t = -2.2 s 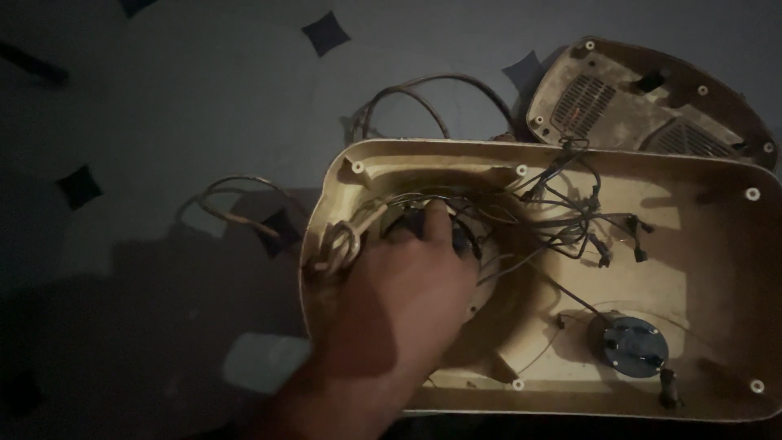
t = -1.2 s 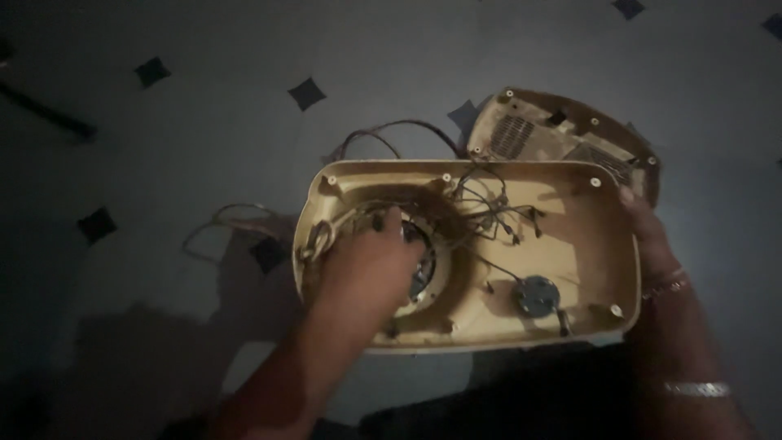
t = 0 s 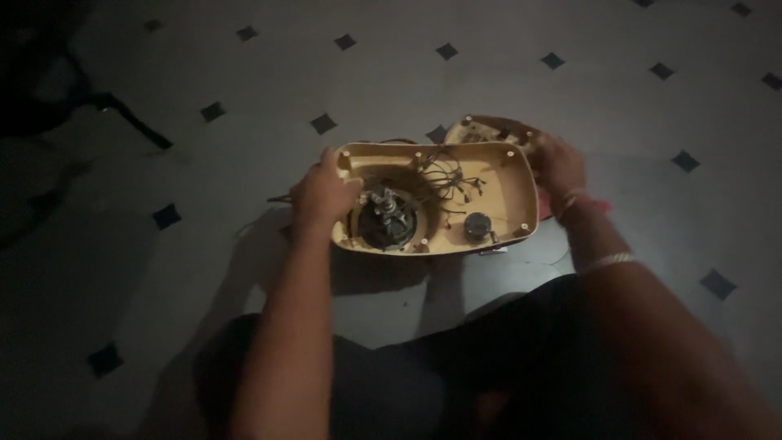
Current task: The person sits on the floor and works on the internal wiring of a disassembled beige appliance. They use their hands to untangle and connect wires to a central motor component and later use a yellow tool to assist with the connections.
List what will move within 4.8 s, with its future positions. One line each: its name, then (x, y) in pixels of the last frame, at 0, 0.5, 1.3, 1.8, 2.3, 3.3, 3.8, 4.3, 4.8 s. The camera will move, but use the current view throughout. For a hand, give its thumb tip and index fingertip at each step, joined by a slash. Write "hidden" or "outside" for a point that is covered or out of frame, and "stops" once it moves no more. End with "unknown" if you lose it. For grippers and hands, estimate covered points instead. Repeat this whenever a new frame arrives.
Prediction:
beige appliance housing with motor: (434, 199) (429, 195) (429, 195) (429, 195) (431, 188) (443, 196) (447, 199) (450, 201) (450, 207)
left hand: (357, 181)/(328, 151) (328, 249)/(330, 248) (436, 299)/(434, 300) (350, 132)/(345, 129) (379, 153)/(378, 148) (384, 160)/(381, 156) (386, 161)/(383, 158) (387, 162)/(384, 157) (392, 143)/(391, 134)
right hand: (525, 151)/(520, 145) (431, 236)/(427, 235) (554, 204)/(550, 200) (374, 212)/(369, 210) (364, 245)/(364, 226) (361, 247)/(371, 239) (361, 230)/(368, 219) (368, 239)/(369, 222) (408, 193)/(405, 186)

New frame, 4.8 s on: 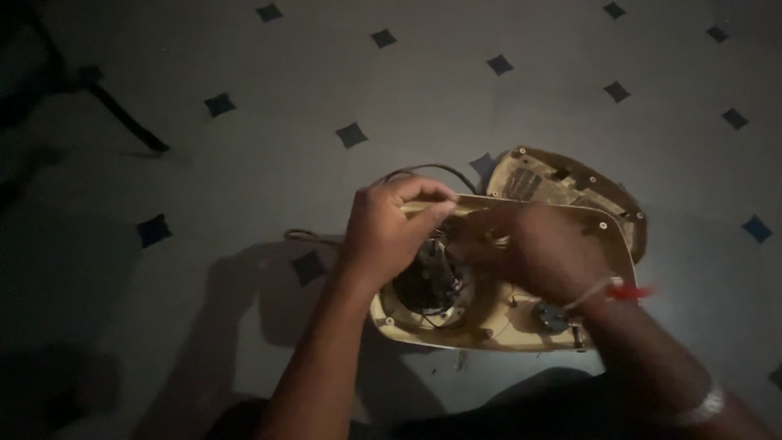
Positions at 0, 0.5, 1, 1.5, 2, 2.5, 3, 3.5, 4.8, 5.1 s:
beige appliance housing with motor: (502, 274) (502, 274) (502, 274) (498, 270) (493, 267) (503, 263) (501, 272) (494, 264) (486, 257) (483, 257)
bundle of black wires: hidden hidden hidden (502, 255) (519, 257) (500, 304) (468, 318) stops
left hand: (453, 206)/(450, 193) (465, 221)/(463, 218) (393, 186)/(384, 182) (399, 223)/(404, 215) (411, 233)/(412, 225) (413, 243)/(449, 254) (384, 239)/(398, 230) (361, 230)/(370, 221) (372, 239)/(373, 226) (379, 237)/(382, 218)
right hand: (460, 262)/(455, 250) (481, 238)/(477, 221) (443, 234)/(438, 221) (466, 216)/(463, 212) (560, 187)/(560, 183) (587, 151)/(578, 151) (417, 232)/(414, 229) (408, 238)/(409, 229) (428, 209)/(422, 204) (423, 212)/(419, 202)

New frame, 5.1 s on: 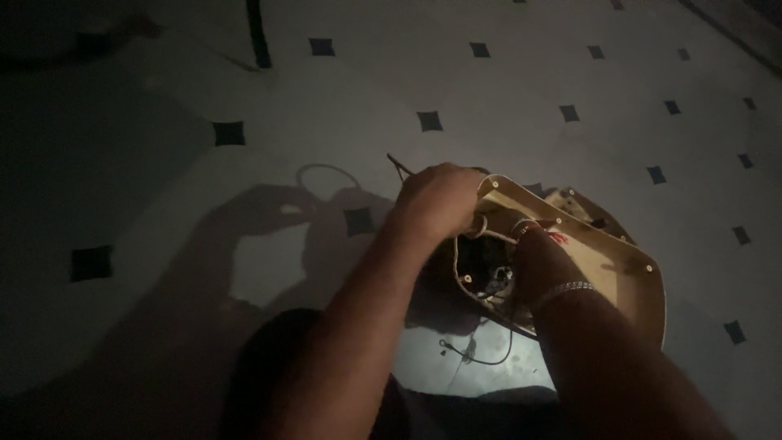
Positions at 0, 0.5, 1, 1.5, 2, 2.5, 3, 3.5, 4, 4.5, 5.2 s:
beige appliance housing with motor: (558, 266) (558, 266) (536, 278) (539, 278) (540, 280) (548, 272) (556, 268) stops
left hand: (470, 217)/(475, 202) (469, 210)/(474, 197) (506, 205)/(499, 207) (482, 198)/(495, 207) (484, 204)/(494, 208) (497, 209)/(496, 204) (488, 175)/(473, 177) stops
right hand: (467, 220)/(464, 210) (473, 219)/(478, 197) (520, 203)/(512, 196) (523, 211)/(509, 193) (519, 215)/(507, 201) (506, 222)/(500, 207) (494, 219)/(483, 216) (476, 205)/(464, 209) (472, 213)/(468, 214) (470, 216)/(461, 216) (476, 218)/(472, 217)

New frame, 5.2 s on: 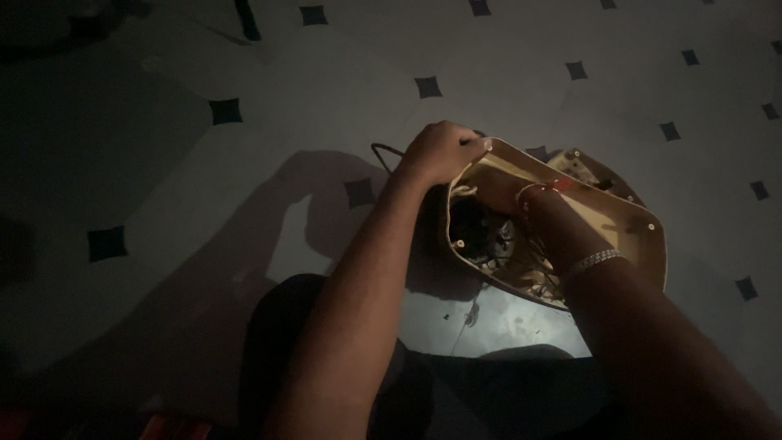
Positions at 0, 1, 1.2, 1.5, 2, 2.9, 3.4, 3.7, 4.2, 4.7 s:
yellow screwdriver: hidden hidden hidden hidden hidden hidden (552, 149) (496, 169) (489, 170) (488, 171)
left hand: (491, 143)/(477, 145) (471, 149)/(461, 146) (465, 150)/(455, 145) (446, 130)/(428, 126) (401, 147)/(390, 162) (537, 146)/(527, 154) (487, 133)/(470, 134) (476, 142)/(471, 135) stops
right hand: (478, 186)/(474, 185) (638, 256)/(631, 255) (637, 247)/(628, 242) (603, 273)/(588, 273) (530, 237)/(532, 232) (548, 167)/(556, 140) (585, 147)/(582, 137) (496, 178)/(501, 167) (486, 174)/(492, 161) (485, 172)/(487, 158)

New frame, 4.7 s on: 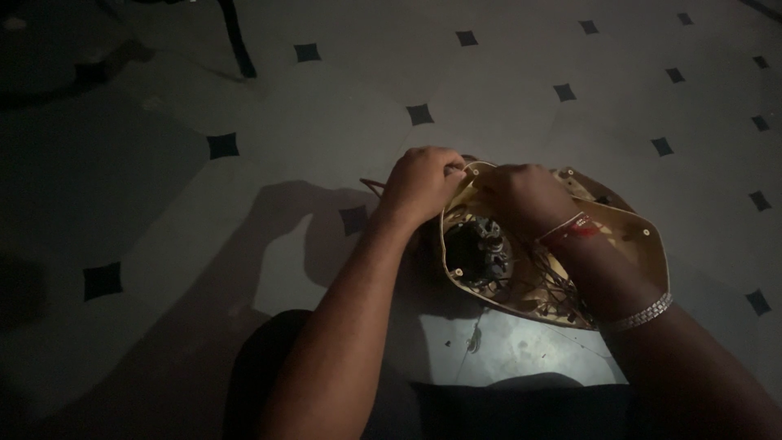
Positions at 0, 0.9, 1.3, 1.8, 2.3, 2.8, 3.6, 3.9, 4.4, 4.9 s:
left hand: (464, 173)/(460, 168) (465, 172)/(462, 167) (465, 172)/(462, 168) (454, 189)/(471, 178) (464, 199)/(466, 185) (461, 193)/(463, 188) (469, 187)/(463, 185) (460, 178)/(453, 180) (455, 186)/(451, 190) (461, 186)/(453, 192)
right hand: (476, 199)/(477, 186) (477, 201)/(478, 192) (475, 202)/(471, 188) (474, 197)/(503, 192) (469, 195)/(488, 193) (489, 198)/(489, 192) (493, 203)/(503, 202) (478, 194)/(496, 199) (492, 183)/(505, 194) (506, 196)/(508, 188)

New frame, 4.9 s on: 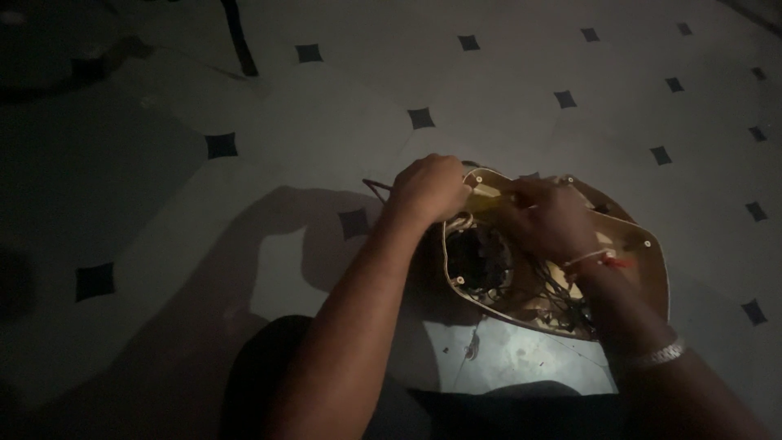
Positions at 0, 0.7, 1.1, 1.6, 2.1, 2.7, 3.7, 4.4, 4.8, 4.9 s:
left hand: (462, 191)/(454, 196) (476, 180)/(459, 190) (475, 177)/(460, 189) (476, 177)/(460, 190) (478, 178)/(460, 190) (475, 180)/(458, 191) (444, 258)/(454, 238) (438, 255)/(452, 227) (450, 252)/(463, 226) (450, 257)/(463, 231)
right hand: (506, 201)/(508, 194) (490, 300)/(486, 280) (473, 283)/(476, 273) (470, 279)/(475, 277) (471, 278)/(473, 273) (466, 276)/(471, 277) (466, 261)/(463, 253) (464, 266)/(467, 260) (457, 264)/(471, 266) (452, 265)/(468, 270)

